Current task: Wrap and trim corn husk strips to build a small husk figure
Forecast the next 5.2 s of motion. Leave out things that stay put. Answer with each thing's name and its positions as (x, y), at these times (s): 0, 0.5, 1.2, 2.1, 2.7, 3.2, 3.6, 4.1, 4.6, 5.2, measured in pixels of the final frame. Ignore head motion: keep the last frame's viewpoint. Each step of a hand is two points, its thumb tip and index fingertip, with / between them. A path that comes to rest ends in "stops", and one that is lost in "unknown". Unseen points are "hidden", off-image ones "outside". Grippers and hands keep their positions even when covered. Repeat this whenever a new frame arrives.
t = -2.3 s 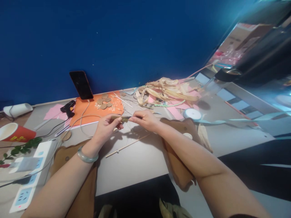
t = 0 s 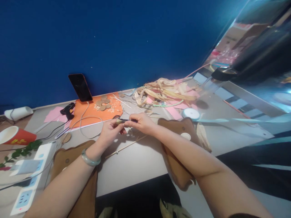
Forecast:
small purple thread snips: (127, 121) (127, 121) (128, 122) (131, 118) (132, 126) (131, 126) (130, 115) (129, 118) stops
flat pale corn husk piece: (120, 122) (120, 122) (120, 122) (119, 120) (114, 116) (116, 117) (117, 117) (120, 119) (122, 120) (123, 120)
left hand: (128, 123)/(127, 126) (128, 125)/(127, 127) (127, 125)/(127, 127) (120, 119)/(121, 121) (114, 115)/(114, 117) (116, 116)/(116, 118) (116, 116)/(116, 117) (120, 119)/(119, 118) stops
right hand: (125, 123)/(134, 126) (124, 124)/(134, 126) (124, 124)/(134, 127) (129, 119)/(137, 123) (132, 124)/(134, 125) (131, 129)/(135, 125) (130, 116)/(136, 118) (127, 120)/(134, 122) stops

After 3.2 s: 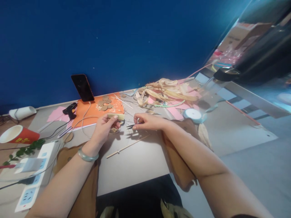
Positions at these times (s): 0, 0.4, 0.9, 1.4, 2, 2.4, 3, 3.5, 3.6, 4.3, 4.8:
small purple thread snips: (132, 126) (132, 115) (130, 118) (130, 118) (131, 118) (131, 118) (131, 118) (130, 119) stops
flat pale corn husk piece: (117, 117) (118, 117) (122, 119) (123, 119) stops
left hand: (118, 116)/(118, 118) (118, 116)/(118, 117) (122, 118)/(121, 118) (123, 119)/(122, 119) (123, 120)/(122, 120) (123, 120)/(121, 120) (123, 119)/(122, 119) (124, 119)/(122, 120) (125, 120)/(123, 121) (126, 121)/(124, 123) (128, 122)/(125, 124)
right hand: (133, 129)/(137, 125) (132, 116)/(138, 118) (129, 120)/(136, 122) (130, 119)/(136, 122) (130, 119)/(137, 122) (130, 119)/(137, 122) (129, 119)/(137, 122) (129, 120)/(136, 122) (129, 121)/(135, 123) (128, 123)/(134, 124) (127, 124)/(133, 124)

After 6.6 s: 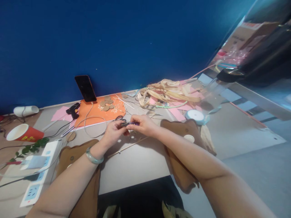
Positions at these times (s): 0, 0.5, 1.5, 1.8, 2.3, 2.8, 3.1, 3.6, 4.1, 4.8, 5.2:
small purple thread snips: (129, 124) (128, 124) (136, 120) (139, 111) (144, 106) (143, 106) (142, 107) (141, 109) (136, 116) stops
flat pale corn husk piece: (124, 124) (124, 126) (128, 124) (132, 115) (136, 107) (136, 107) (135, 109) (134, 111) (130, 122) stops
left hand: (131, 127)/(129, 128) (132, 127)/(129, 129) (126, 118)/(128, 123) (125, 119)/(125, 122) (129, 130)/(130, 132) (129, 131)/(130, 132) (129, 131)/(131, 131) (131, 131)/(131, 131) (129, 123)/(128, 123) (129, 122)/(120, 123) (129, 122)/(123, 119)
right hand: (126, 127)/(133, 127) (127, 127)/(133, 127) (131, 124)/(133, 124) (135, 114)/(136, 116) (138, 108)/(139, 110) (138, 109)/(138, 110) (137, 111)/(138, 112) (137, 112)/(138, 113) (131, 122)/(133, 123) stops

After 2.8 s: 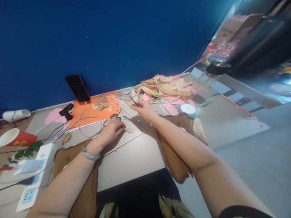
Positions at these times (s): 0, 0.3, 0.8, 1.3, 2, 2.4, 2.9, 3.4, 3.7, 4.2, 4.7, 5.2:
small purple thread snips: (135, 102) (134, 104) (134, 105) (128, 113) (128, 113) (128, 113) (133, 107) (134, 108) (133, 111) (130, 112) (130, 112) hidden
flat pale corn husk piece: (129, 104) (128, 106) (127, 108) (124, 119) (123, 120) (123, 120) (128, 110) hidden hidden hidden hidden hidden
thin corn husk strip: hidden hidden hidden hidden hidden hidden hidden hidden (127, 130) (127, 130) (128, 124) (123, 120)
left hand: (125, 128)/(125, 129) (124, 128)/(126, 128) (126, 129)/(126, 128) (123, 120)/(122, 121) (123, 119)/(115, 121) (122, 119)/(117, 117) (116, 115)/(114, 113) (123, 121)/(121, 119) (124, 127)/(125, 125) (124, 129)/(123, 132) (126, 126)/(128, 122) (122, 120)/(125, 122)
right hand: (131, 106)/(132, 107) (130, 108)/(132, 109) (131, 109)/(132, 110) (125, 119)/(128, 120) (126, 120)/(128, 120) (126, 119)/(128, 119) (131, 110)/(133, 111) (134, 110)/(133, 108) (135, 112)/(132, 109) (129, 127)/(131, 125) (131, 123)/(130, 123) (125, 120)/(124, 120)

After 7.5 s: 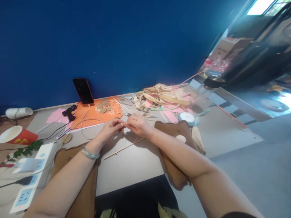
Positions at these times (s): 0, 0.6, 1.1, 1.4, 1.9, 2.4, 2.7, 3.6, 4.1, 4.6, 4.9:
left hand: (126, 124)/(125, 125) (127, 128)/(124, 128) (126, 127)/(124, 127) (123, 126)/(125, 125) (124, 127)/(124, 128) (124, 124)/(121, 126) (123, 123)/(120, 125) (124, 124)/(123, 126) (125, 121)/(123, 123) (126, 122)/(123, 123) (120, 117)/(120, 119)
right hand: (125, 125)/(126, 126) (125, 126)/(127, 128) (124, 125)/(127, 127) (123, 124)/(127, 125) (124, 124)/(126, 125) (174, 94)/(186, 93) (144, 102)/(145, 98) (124, 123)/(126, 124) (124, 123)/(126, 123) stops

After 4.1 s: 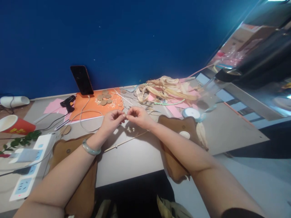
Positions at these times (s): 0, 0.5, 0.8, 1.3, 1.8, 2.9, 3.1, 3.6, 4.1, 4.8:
left hand: (128, 115)/(125, 117) (128, 115)/(125, 117) (122, 110)/(121, 112) (126, 113)/(124, 116) (124, 111)/(126, 111) (123, 110)/(123, 114) (123, 110)/(124, 110) (123, 109)/(122, 111) (124, 112)/(120, 116) (130, 122)/(125, 125)

